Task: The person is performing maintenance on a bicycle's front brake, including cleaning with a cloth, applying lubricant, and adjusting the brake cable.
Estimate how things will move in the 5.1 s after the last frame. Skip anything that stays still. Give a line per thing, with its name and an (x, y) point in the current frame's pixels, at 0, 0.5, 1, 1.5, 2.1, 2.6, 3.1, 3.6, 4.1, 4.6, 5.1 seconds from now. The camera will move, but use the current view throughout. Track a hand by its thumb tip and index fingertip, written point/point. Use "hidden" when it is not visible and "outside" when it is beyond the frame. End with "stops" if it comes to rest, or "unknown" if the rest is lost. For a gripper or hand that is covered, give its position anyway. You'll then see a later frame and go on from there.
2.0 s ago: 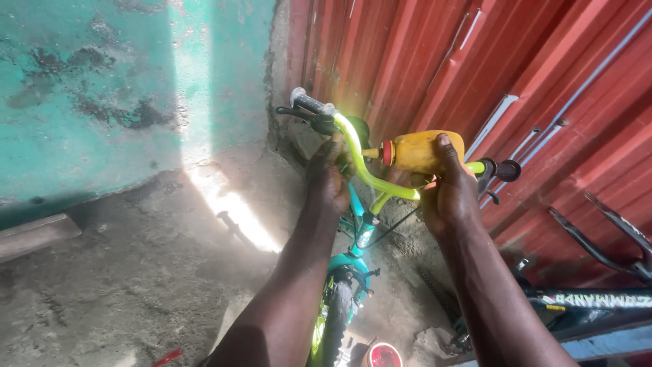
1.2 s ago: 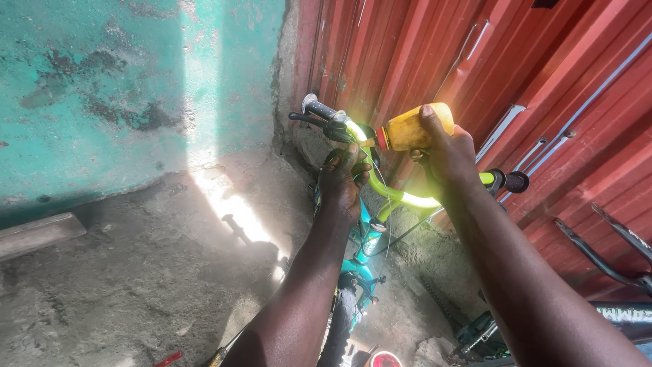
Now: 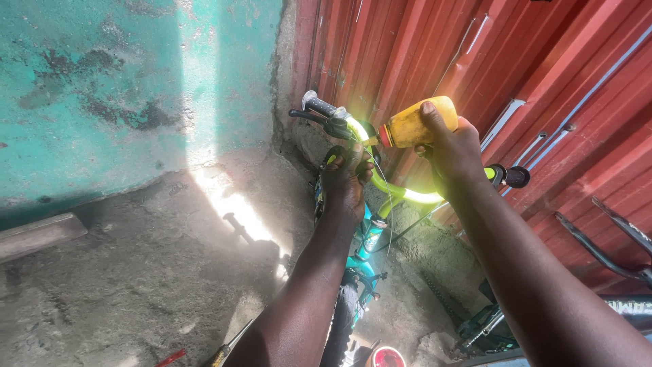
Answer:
yellow oil squeeze bottle: (418, 123) (445, 172) (453, 233) (454, 266) (441, 319) (424, 340) (455, 328) (430, 349) (422, 363) outside (434, 314)
thin silver brake cable: (387, 189) (378, 212) (375, 222) (378, 231) (369, 229) (362, 220) (411, 220) (361, 223) (360, 226) (360, 231) (355, 227)
left hand: (356, 145)/(360, 154) (382, 185)/(382, 184) (392, 239)/(388, 232) (395, 275)/(389, 267) (389, 331)/(386, 323) (377, 351)/(377, 345) (400, 351)/(400, 346) outside/(374, 361) outside outside outside
right hand: (424, 101)/(430, 118) (456, 152)/(462, 164) (464, 216)/(471, 220) (461, 251)/(471, 260) (445, 306)/(458, 307) (425, 328)/(441, 328) (462, 314)/(472, 319) (440, 341)/(445, 343) (425, 357)/(435, 358) (423, 364)/(437, 362) (438, 323)/(430, 320)

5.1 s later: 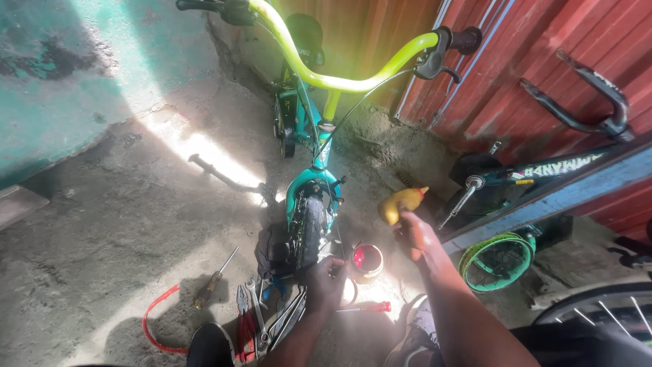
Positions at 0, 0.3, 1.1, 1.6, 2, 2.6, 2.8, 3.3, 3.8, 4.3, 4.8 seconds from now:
yellow oil squeeze bottle: (401, 205) (379, 222) (365, 236) stops
thin silver brake cable: (318, 138) (305, 132) (317, 159) (386, 144) (419, 139) (421, 124) (413, 133) (362, 160) (351, 135) stops
left hand: (345, 270)/(345, 268) (345, 277)/(344, 274) (343, 275)/(344, 267) (356, 286)/(362, 285) (307, 298)/(310, 311) (309, 310)/(312, 311) (309, 310)/(310, 305) (300, 317)/(298, 310) (277, 310)/(276, 302) (302, 326)/(297, 316) (272, 300)/(261, 294)
right hand: (405, 212)/(399, 212) (375, 235)/(385, 217) (361, 231)/(358, 227) (361, 293)/(356, 290) (374, 242)/(385, 253) (369, 230)/(358, 224) (353, 234)/(367, 248) (343, 276)/(339, 270) (324, 304)/(319, 298) (303, 293)/(299, 294) (309, 305)/(307, 307)

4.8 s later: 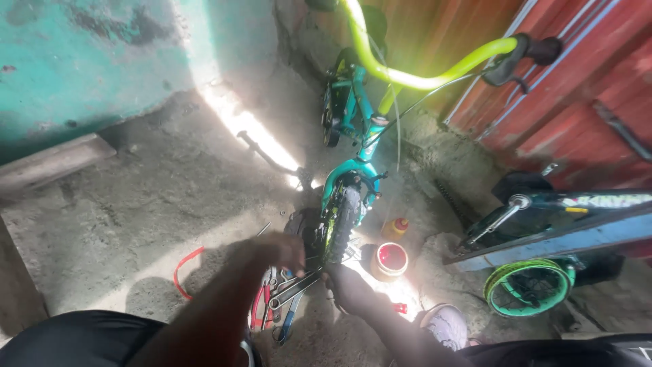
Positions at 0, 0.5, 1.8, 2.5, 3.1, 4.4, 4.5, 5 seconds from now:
thin silver brake cable: (397, 122) (397, 122) (479, 114) (477, 114) (479, 106) (483, 40) (473, 42) (447, 26)
black brake cable housing: (334, 291) (351, 282) (324, 283) (327, 285) (335, 282) (365, 236) stops
left hand: (297, 272)/(288, 263) (336, 228)/(353, 229) (352, 251)/(349, 256) (345, 252)/(348, 262) (357, 250)/(358, 262) (395, 187)/(390, 202) (394, 184)/(391, 200) (396, 180)/(399, 192)
right hand: (330, 282)/(328, 284) (349, 290)/(345, 296) (400, 239)/(397, 236) (400, 239)/(396, 237) (401, 233)/(396, 234) (424, 156)/(422, 176) (412, 161)/(413, 182) (428, 125)/(421, 141)

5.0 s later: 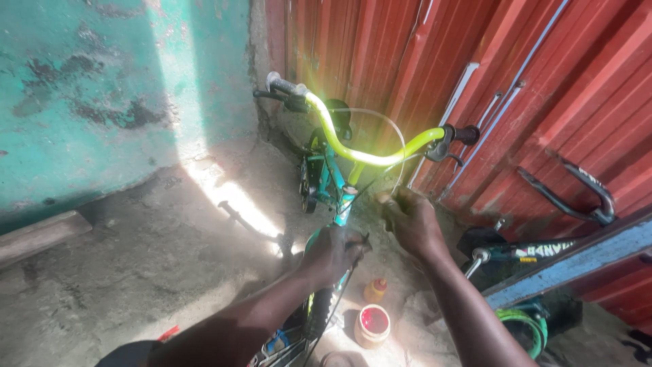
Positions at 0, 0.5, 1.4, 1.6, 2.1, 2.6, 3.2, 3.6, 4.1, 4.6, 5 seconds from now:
thin silver brake cable: (390, 122) (369, 127) (353, 124) (348, 122) (337, 135) (315, 128) (309, 127) (305, 129) (283, 130) (305, 140) (305, 130)
black brake cable housing: (339, 298) (346, 277) (353, 246) (351, 235) (350, 228) (367, 224) (376, 161) (380, 161) (364, 163) (375, 169) (378, 171)
left hand: (361, 248)/(364, 258) (355, 221)/(361, 223) (359, 198)/(366, 212) (355, 185)/(363, 196) (348, 177)/(357, 187) (334, 158)/(343, 170) (321, 137)/(330, 148) (282, 124)/(295, 134) (338, 154)/(339, 164) (335, 150)/(339, 156) (331, 151)/(334, 157)
right hand: (379, 202)/(377, 214) (361, 191)/(364, 213) (368, 147)/(366, 163) (356, 147)/(356, 162) (352, 149)/(352, 162) (345, 156)/(351, 155) (378, 166)/(370, 158) (385, 169)/(376, 164) (380, 177)/(374, 180) (377, 171)/(370, 179) (374, 173)/(370, 179)

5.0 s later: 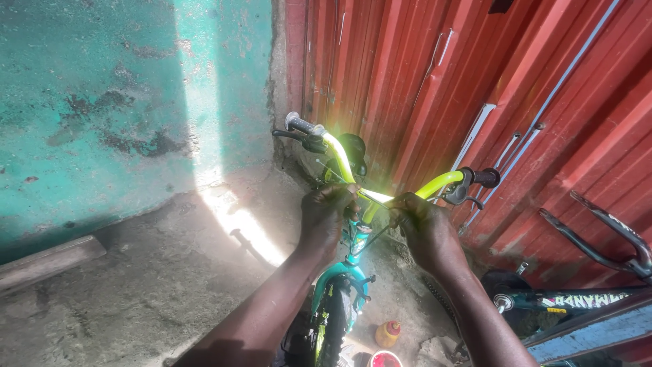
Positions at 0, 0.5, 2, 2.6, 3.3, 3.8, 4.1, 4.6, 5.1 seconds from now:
thin silver brake cable: (326, 167) (330, 165) (312, 150) hidden hidden hidden hidden hidden hidden
black brake cable housing: (399, 211) (403, 210) (348, 170) (353, 166) (356, 169) (420, 224) (425, 234) (349, 171) (352, 169)
left hand: (351, 189)/(355, 195) (342, 179)/(347, 185) (309, 164)/(306, 149) (296, 151)/(305, 136) (306, 140)/(308, 129) (307, 139)/(310, 128) (310, 140)/(311, 129) (311, 144)/(307, 144) (311, 146)/(306, 146)
right hand: (396, 214)/(392, 219) (399, 212)/(393, 218) (355, 176)/(348, 172) (358, 172)/(351, 164) (359, 173)/(352, 165) (361, 171)/(355, 168) (359, 170)/(354, 169) (356, 175)/(347, 176) (352, 173)/(349, 174)

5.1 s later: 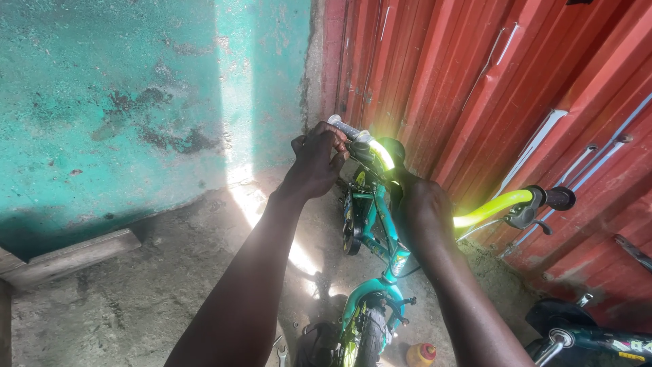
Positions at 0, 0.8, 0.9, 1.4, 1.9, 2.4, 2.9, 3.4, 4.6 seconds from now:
black brake cable housing: (395, 181) (468, 231) (462, 234) (456, 238) (394, 170) (459, 251) (442, 240) (471, 220) (504, 201)
left hand: (349, 152)/(344, 152) (349, 151)/(343, 154) (349, 150)/(344, 152) (348, 150)/(344, 152) (347, 149)/(341, 152) (346, 157)/(342, 155) (341, 156)/(339, 152) (337, 154)/(333, 150) (557, 305)/(576, 331)
right hand: (396, 186)/(392, 186) (415, 170)/(403, 182) (410, 169)/(399, 179) (405, 176)/(396, 176) (393, 178)/(390, 173) (505, 209)/(496, 203) outside (559, 359)/outside (584, 357)/outside

